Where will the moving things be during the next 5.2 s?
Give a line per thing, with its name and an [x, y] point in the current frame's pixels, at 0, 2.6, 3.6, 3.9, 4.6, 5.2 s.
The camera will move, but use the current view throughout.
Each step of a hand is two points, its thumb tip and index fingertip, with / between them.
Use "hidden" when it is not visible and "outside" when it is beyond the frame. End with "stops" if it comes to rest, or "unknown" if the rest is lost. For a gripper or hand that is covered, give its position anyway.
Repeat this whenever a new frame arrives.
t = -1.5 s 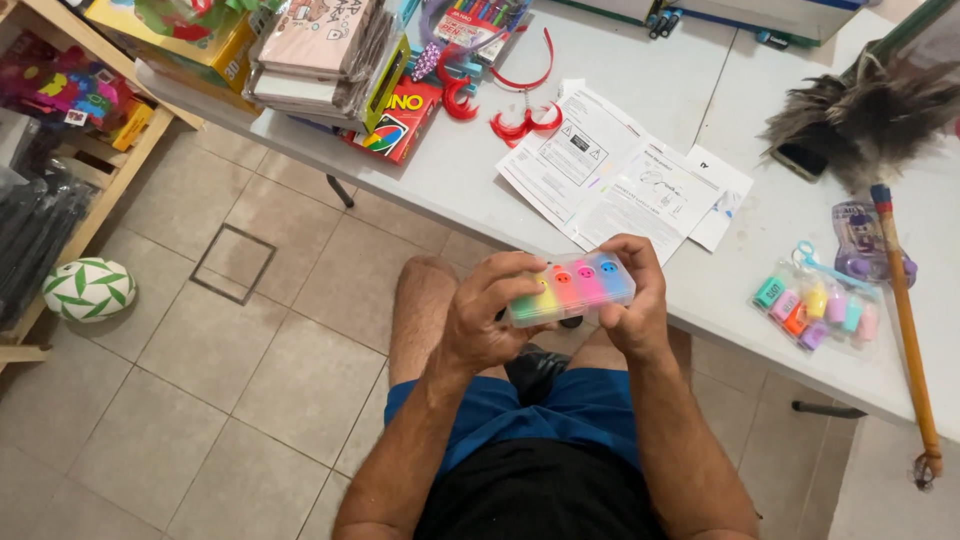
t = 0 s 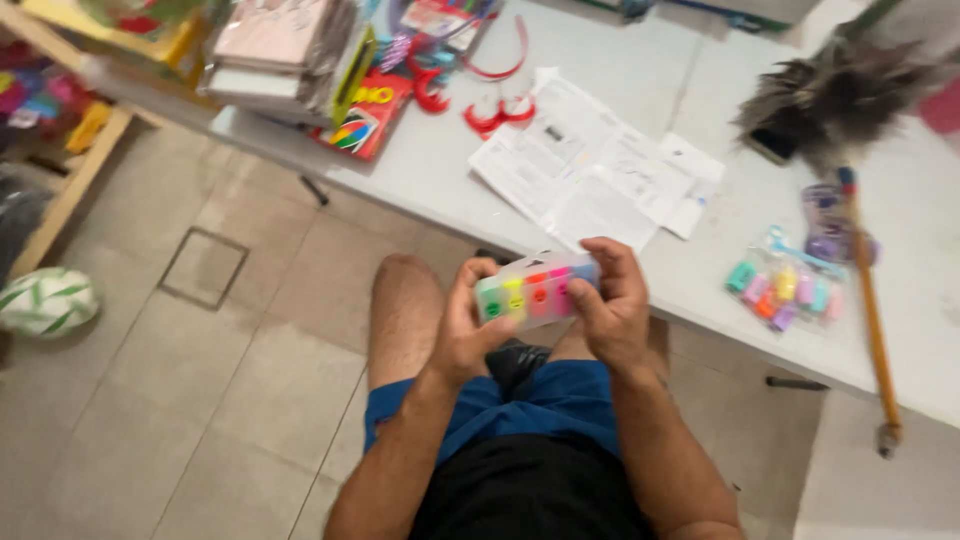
clear case of neon smiley highlighters: [535, 293] [121, 383] [178, 367] [196, 362] [402, 315] [596, 354]
feather duster with wooden handle: [849, 187] [319, 256] [325, 338] [355, 240] outside outside
left hand: [512, 325]/[497, 278] [28, 474]/[64, 317] [104, 394]/[141, 319] [162, 426]/[130, 302] [384, 305]/[376, 259] [586, 343]/[585, 297]
right hand: [570, 286]/[586, 248] [455, 291]/[468, 291] [465, 346]/[454, 342] [479, 308]/[476, 304] [937, 320]/[947, 317] [782, 329]/[784, 301]

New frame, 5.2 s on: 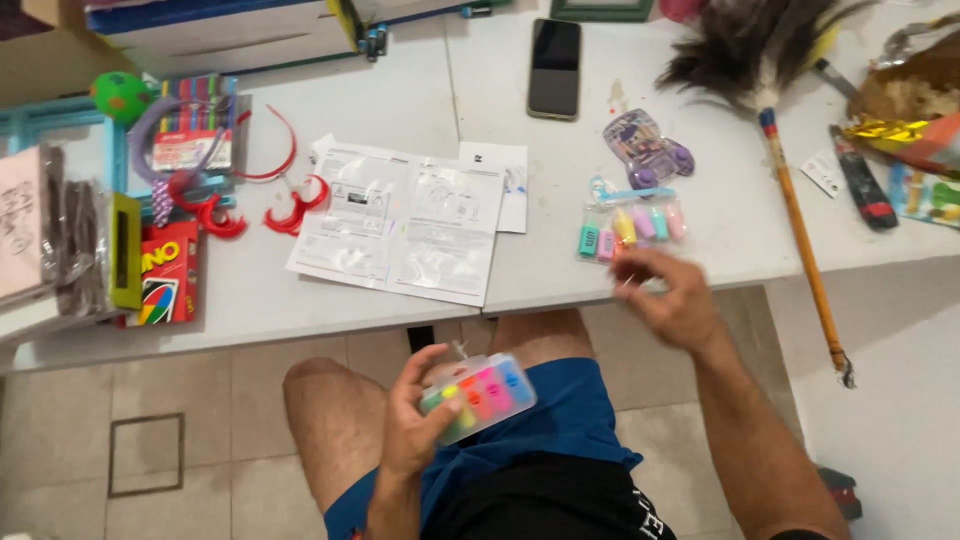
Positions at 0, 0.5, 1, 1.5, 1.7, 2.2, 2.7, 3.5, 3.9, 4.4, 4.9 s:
clear case of neon smiley highlighters: [478, 397] [651, 202] [646, 195] [646, 195] [646, 195] [646, 195] [646, 195] [646, 195] [635, 193] [640, 225] [609, 223]
white folding instruction leaflet: [398, 222] [398, 222] [422, 212] [476, 220] [472, 220] [463, 224] [449, 232] [430, 206] stops
clear pack of four mini highlighters: [606, 243] [606, 243] [606, 243] [606, 243] [606, 243] [606, 243] [606, 243] [606, 243] [606, 243] [606, 243] [594, 259]
left hand: [459, 398]/[446, 348] [368, 308]/[324, 280] [345, 273]/[298, 234] [460, 303]/[460, 271] [448, 265]/[430, 231] [429, 233]/[392, 189] [409, 236]/[405, 225] [375, 218]/[362, 194] [394, 242]/[341, 200] [395, 245]/[353, 204] [582, 220]/[559, 201]
right hand: [621, 289]/[614, 258] [668, 200]/[692, 176] [522, 296]/[534, 266] [529, 262]/[528, 231] [524, 258]/[529, 228] [507, 270]/[517, 234] [510, 274]/[519, 234] [509, 269]/[520, 244] [618, 222]/[636, 205] [646, 262]/[668, 206] [631, 265]/[646, 235]

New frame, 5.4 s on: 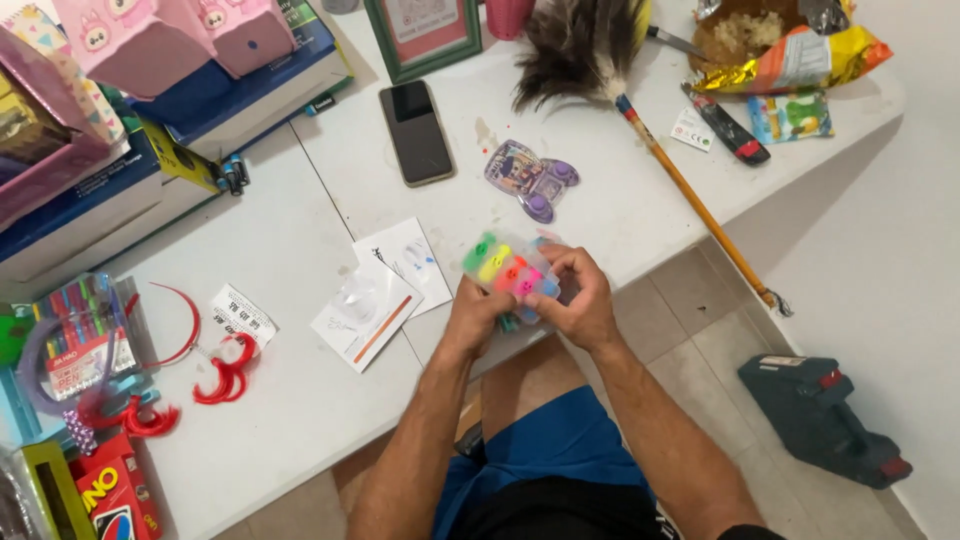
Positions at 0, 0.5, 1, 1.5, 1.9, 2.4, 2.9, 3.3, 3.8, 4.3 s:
clear case of neon smiley highlighters: [510, 273] [449, 291] [361, 332] [202, 246] outside hidden hidden hidden hidden hidden
clear zip pouch of pastel highlighters: [534, 255] [469, 248] [384, 282] [226, 175] outside hidden hidden hidden hidden hidden
purple handheld water game toy: [530, 179] [530, 179] [528, 173] [509, 172] [403, 229] outside hidden outside outside hidden
left hand: [524, 299]/[514, 260] [463, 288]/[442, 263] [376, 313]/[364, 279] [190, 194]/[198, 177] outside unknown
right hand: [527, 299]/[555, 277] [480, 294]/[503, 224] [518, 216]/[556, 158] [496, 224]/[530, 165] [398, 209]/[395, 219] outside unknown

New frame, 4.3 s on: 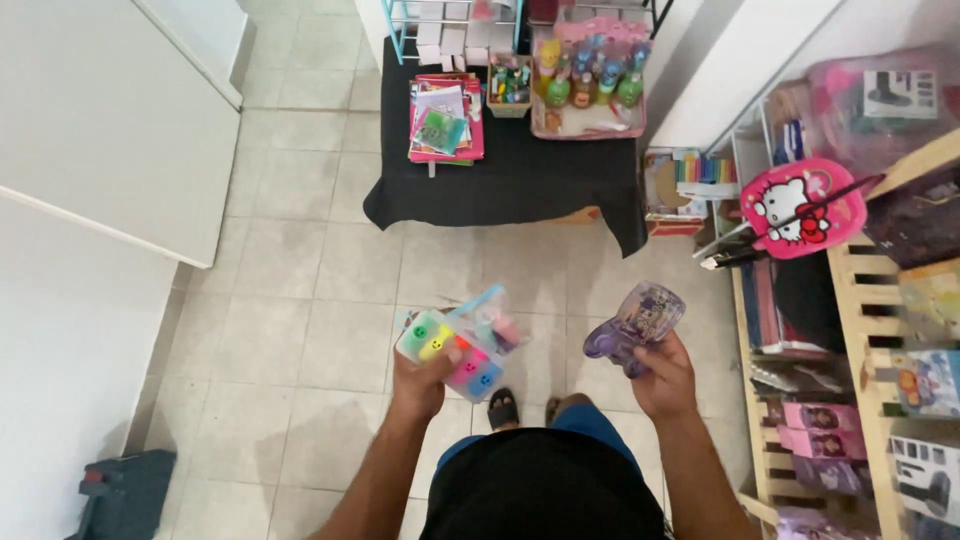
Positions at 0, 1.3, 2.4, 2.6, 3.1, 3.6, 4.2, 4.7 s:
clear case of neon smiley highlighters: [449, 355] [437, 98] [446, 18] [440, 28] [454, 19] [459, 8] outside outside
clear zip pouch of pastel highlighters: [490, 324] [456, 76] outside [418, 1] [375, 11] [376, 10] [426, 31] [430, 11]
clear pack of four mini highlighters: hidden hidden hidden hidden [382, 27] [382, 23] [382, 7] [381, 39]
purple handheld water game toy: [636, 327] [501, 127] hidden hidden hidden hidden hidden [500, 124]
left hand: [478, 351]/[455, 317] [443, 118]/[439, 132] [453, 24]/[439, 30] [432, 29]/[419, 28] [379, 40]/[371, 37] [384, 36]/[377, 40] [383, 19]/[379, 19] [378, 57]/[378, 49]
right hand: [638, 349]/[644, 311] [505, 153]/[509, 152] [461, 35]/[476, 35] [460, 54]/[472, 51] [458, 33]/[468, 37] [465, 28]/[478, 31] [450, 41]/[451, 45] [446, 28]/[447, 29]

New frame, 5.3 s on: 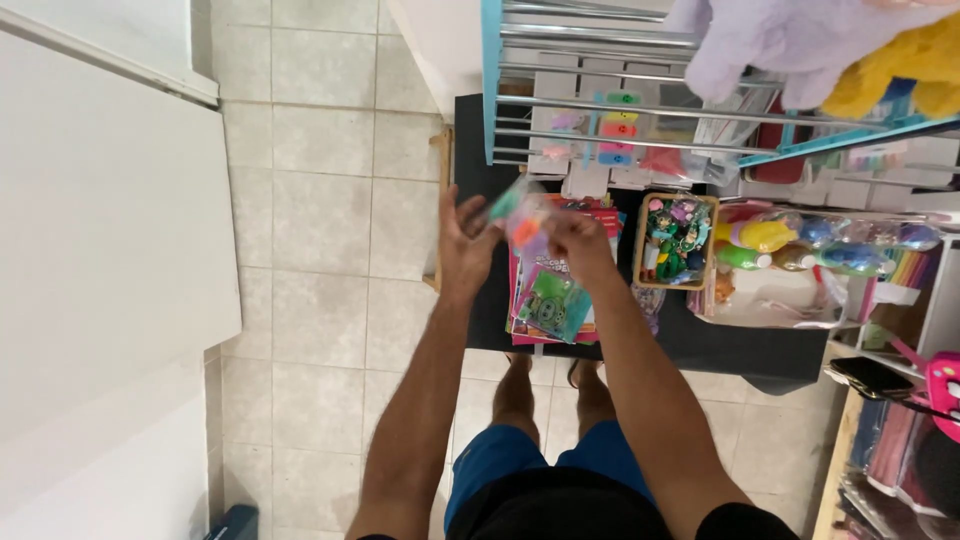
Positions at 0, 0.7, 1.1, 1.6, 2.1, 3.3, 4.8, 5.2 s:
clear pack of four mini highlighters: [523, 219] [519, 124] [517, 121] [517, 121] [517, 121] hidden hidden hidden
left hand: [501, 228]/[453, 189] [525, 343]/[518, 319] [523, 325]/[523, 310] [586, 404]/[569, 351] [689, 518]/[675, 463] outside outside outside
right hand: [546, 224]/[546, 224] [539, 140]/[556, 130] [548, 248]/[545, 260] [630, 380]/[578, 361] outside outside outside outside

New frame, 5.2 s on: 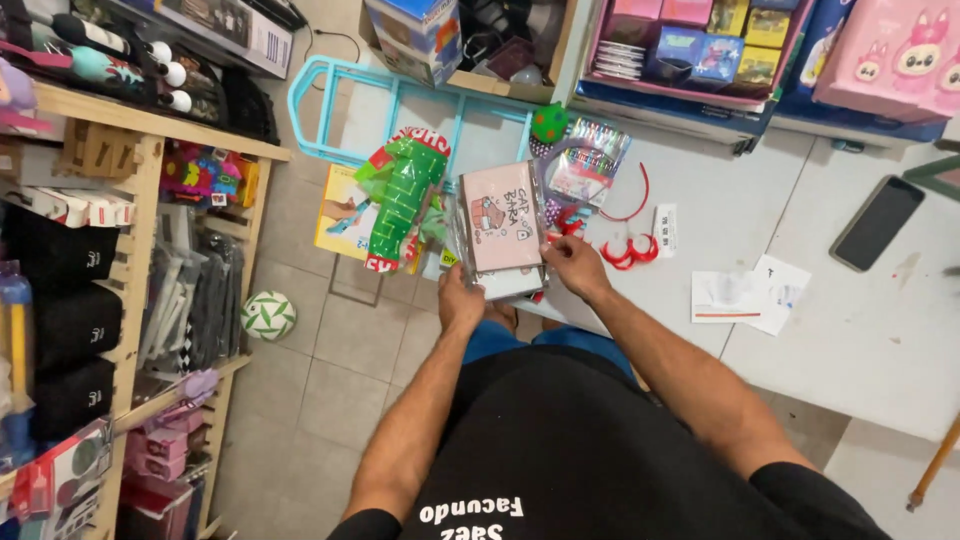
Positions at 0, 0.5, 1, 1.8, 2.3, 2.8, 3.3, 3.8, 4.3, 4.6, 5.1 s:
feather duster with wooden handle: [938, 457] [938, 457] [938, 457] [938, 457] [938, 457] outside outside outside outside outside outside
white folding instruction leaflet: [725, 297] [725, 297] [725, 297] [725, 297] [725, 297] [725, 297] [725, 297] [867, 326] outside stops
pink capybara notebooks in plastic wrap: [501, 219] [467, 268] [422, 494] [647, 395] [839, 341] [777, 336] [737, 366] [641, 419] [610, 444] [589, 452] [740, 534]
white capybara notebooks in plastic wrap: [506, 274] [504, 281] [493, 245] stops
small white Premier card: [777, 293] [777, 293] [777, 293] [777, 293] [777, 293] [777, 293] [777, 293] [791, 293] [797, 304] stops
left hand: [481, 291]/[464, 265] [482, 257]/[461, 245] [510, 330]/[502, 326] [585, 320]/[574, 302] [690, 308]/[672, 299] [681, 318]/[660, 305] [642, 338]/[628, 329] [558, 353]/[551, 342] [543, 359]/[536, 343] [525, 387]/[514, 368] [644, 492]/[624, 473]
right hand: [539, 251]/[549, 252] [540, 276]/[548, 250] [580, 326]/[552, 298] [646, 358]/[645, 353] [836, 337]/[857, 326] [897, 404]/[909, 407] [841, 469]/[830, 475] [879, 492]/[861, 491] [868, 424]/[864, 412] [872, 376]/[862, 366] outside/[953, 366]

